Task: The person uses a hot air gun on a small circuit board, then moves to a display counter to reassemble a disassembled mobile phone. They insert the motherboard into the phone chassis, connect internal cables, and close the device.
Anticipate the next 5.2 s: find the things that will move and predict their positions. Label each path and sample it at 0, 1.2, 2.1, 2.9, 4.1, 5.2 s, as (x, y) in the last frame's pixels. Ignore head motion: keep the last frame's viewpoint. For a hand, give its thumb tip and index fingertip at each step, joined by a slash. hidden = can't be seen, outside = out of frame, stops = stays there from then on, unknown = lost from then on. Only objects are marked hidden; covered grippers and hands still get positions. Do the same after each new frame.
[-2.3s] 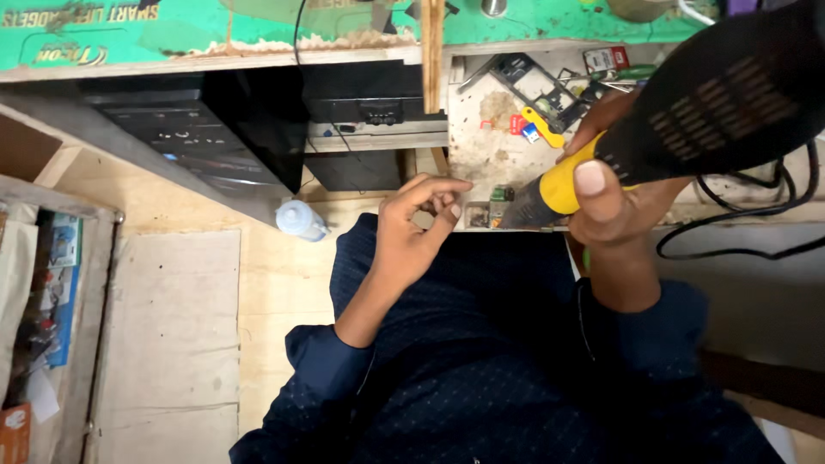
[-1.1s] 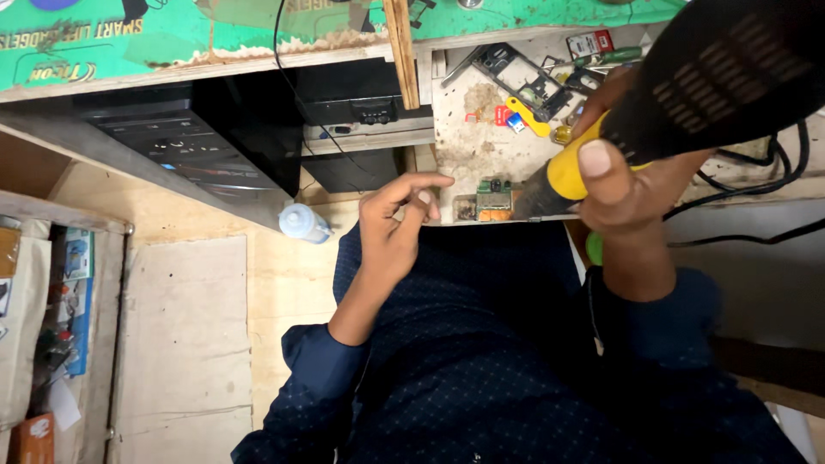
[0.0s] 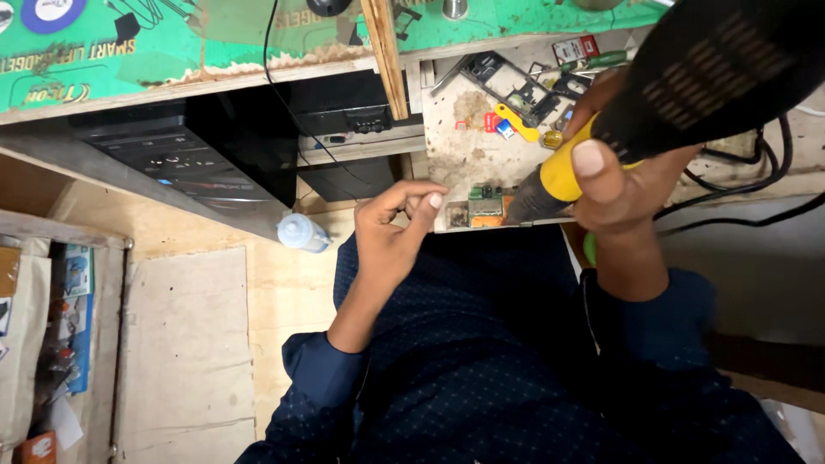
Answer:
black and yellow hot air gun: (664, 110) (678, 95) (670, 113) outside outside hidden
left hand: (436, 195)/(442, 190) (433, 196)/(444, 194) (437, 201)/(445, 198) (436, 204)/(445, 201) (467, 218)/(471, 210) (473, 240)/(464, 184)
right hand: (583, 150)/(614, 111) (623, 125)/(672, 76) (611, 141)/(657, 101) outside outside (614, 240)/(647, 176)

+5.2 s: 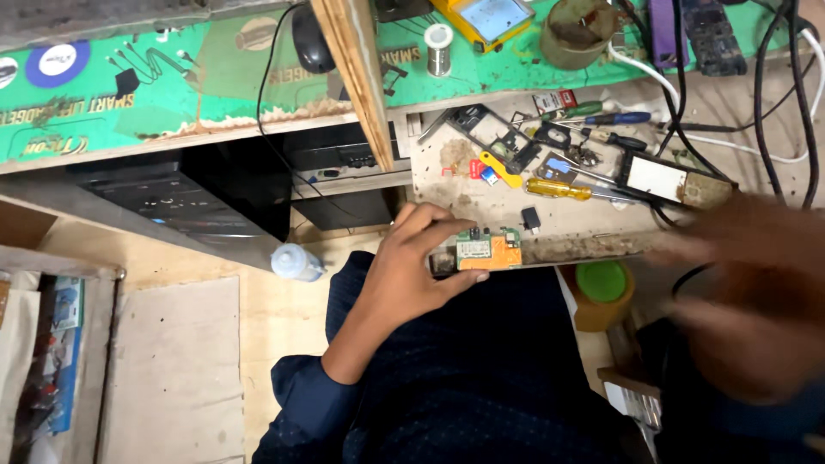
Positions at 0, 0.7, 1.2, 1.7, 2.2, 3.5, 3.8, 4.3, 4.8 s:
small phone motherboard: (489, 250) (504, 277) (459, 227) (402, 207) (315, 273) (134, 304) (134, 311) outside outside
left hand: (482, 280)/(472, 227) (498, 303)/(495, 232) (423, 229)/(403, 181) (354, 275)/(345, 261) (320, 324)/(315, 309) (93, 416)/(91, 402) (91, 404)/(88, 389) (64, 334)/(60, 325) (70, 339)/(63, 330)
right hand: (619, 279)/(645, 220) (528, 314)/(527, 254) (485, 251)/(469, 184) (422, 224)/(389, 164) (346, 288)/(299, 241) (163, 311)/(110, 280) (157, 312)/(115, 287) outside outside

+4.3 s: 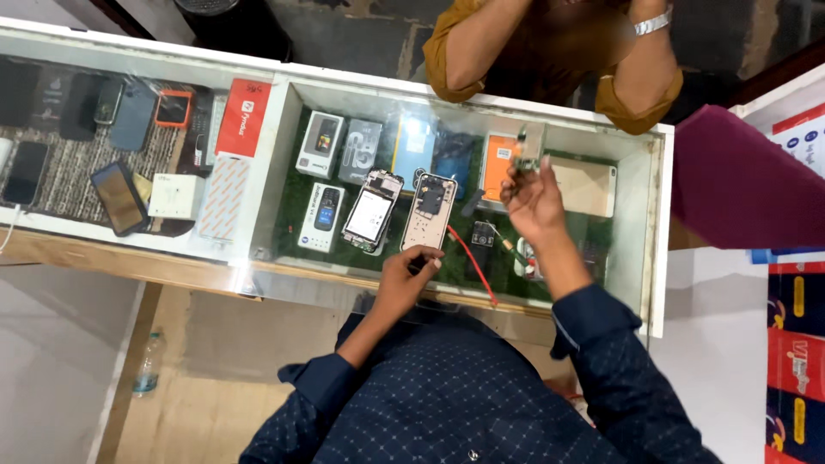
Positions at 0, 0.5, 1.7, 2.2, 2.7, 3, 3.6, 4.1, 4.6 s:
small phone motherboard: (527, 148) (533, 123) (507, 144) (494, 144) (497, 141) (479, 159) (443, 240) (441, 248) (460, 258)
left hand: (437, 262)/(439, 256) (432, 262)/(434, 255) (436, 267)/(439, 261) (436, 267)/(438, 261) (435, 263)/(437, 257) (434, 258)/(437, 252) (413, 222)/(447, 235) (418, 234)/(443, 228) (435, 241)/(456, 236)
right hand: (549, 162)/(513, 166) (547, 141)/(517, 143) (525, 152)/(497, 158) (489, 162)/(498, 152) (493, 155)/(513, 132) (476, 170)/(491, 147) (455, 261)/(461, 230) (499, 322)/(494, 308) (449, 269)/(460, 228)

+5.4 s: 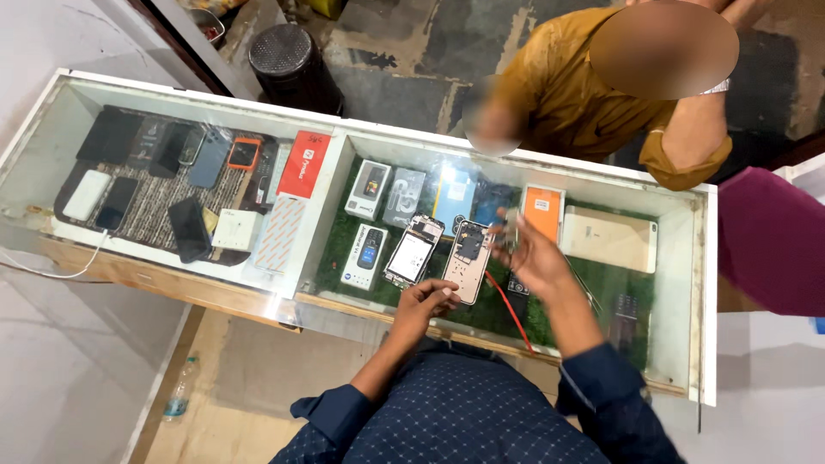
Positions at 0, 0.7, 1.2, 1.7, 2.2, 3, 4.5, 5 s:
small phone motherboard: (508, 233) (536, 289) (603, 427) (598, 391) (480, 297) (471, 314) (459, 314) (459, 314)
phone chassis with white battery: (414, 251) (414, 251) (414, 251) (414, 251) (414, 251) (414, 251) (397, 248) (397, 251)
red-handled brush: (509, 309) (509, 309) (509, 309) (509, 309) (509, 309) (509, 309) (510, 267) (512, 291)
left hand: (446, 290)/(455, 289) (461, 271)/(492, 296) (472, 282)/(497, 292) (461, 275)/(484, 282) (467, 289)/(470, 290) (430, 283)/(431, 280) (386, 274)/(382, 268) (411, 281)/(380, 239)
right hand: (522, 219)/(500, 215) (545, 298)/(521, 255) (703, 395)/(516, 366) (652, 352)/(530, 330) (470, 312)/(477, 272) (475, 329)/(484, 297) (521, 283)/(527, 283) (479, 303)/(486, 297)

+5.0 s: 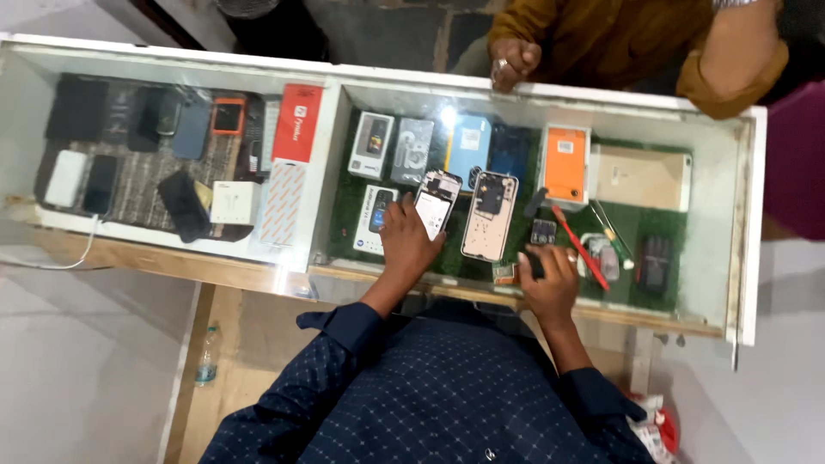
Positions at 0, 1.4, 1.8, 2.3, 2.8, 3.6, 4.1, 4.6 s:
small phone motherboard: (507, 273) (507, 273) (507, 273) (507, 271) (535, 235) (565, 198) (553, 221) (506, 241)
phone chassis with white battery: (434, 206) (437, 201) (432, 196) (426, 206) (457, 214) (501, 240) stops
left hand: (443, 234)/(406, 192) (442, 228)/(407, 189) (442, 224)/(406, 187) (443, 235)/(418, 203) (455, 218)/(455, 195) (489, 237)/(495, 219) (495, 237)/(503, 223) (480, 227)/(498, 220)
right hand: (522, 253)/(530, 246) (597, 382)/(575, 350) (643, 410)/(619, 376) (509, 285)/(521, 255) (550, 236)/(554, 229) (562, 216)/(568, 193) (554, 223)/(563, 222) (525, 224)/(510, 211)

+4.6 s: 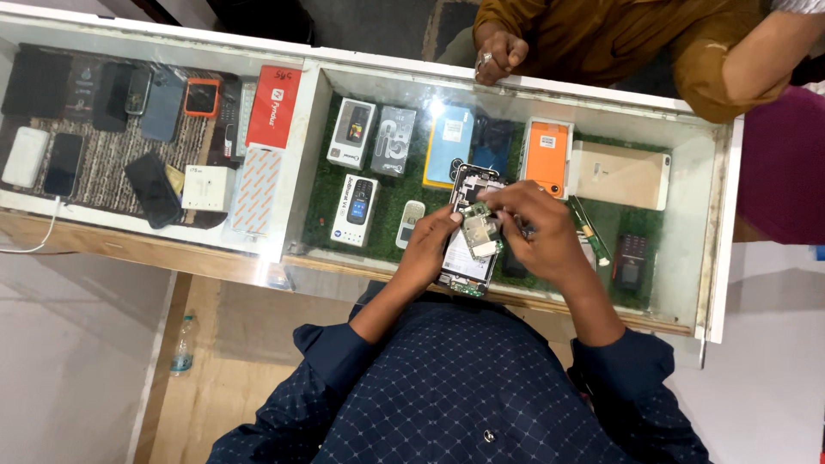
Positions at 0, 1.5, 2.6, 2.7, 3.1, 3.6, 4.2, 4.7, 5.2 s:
small phone motherboard: (482, 232) (595, 294) (560, 187) (537, 184) (496, 186) (499, 192) (496, 192) (489, 198) (496, 201)
phone chassis with white battery: (473, 235) (469, 217) (484, 235) (484, 236) (483, 235) (485, 239) (485, 237) (482, 242) (487, 252)
left hand: (458, 218)/(476, 212) (440, 205)/(461, 189) (467, 225)/(481, 209) (471, 229)/(485, 215) (473, 231)/(490, 218) (473, 230)/(489, 218) (471, 230)/(486, 218) (463, 214)/(485, 212) (463, 221)/(484, 232)
right hand: (500, 214)/(485, 201) (624, 333)/(531, 301) (559, 217)/(584, 171) (539, 210)/(561, 164) (509, 215)/(518, 165) (513, 216)/(521, 175) (525, 200)/(526, 178) (521, 205)/(524, 180) (526, 205)/(528, 186)

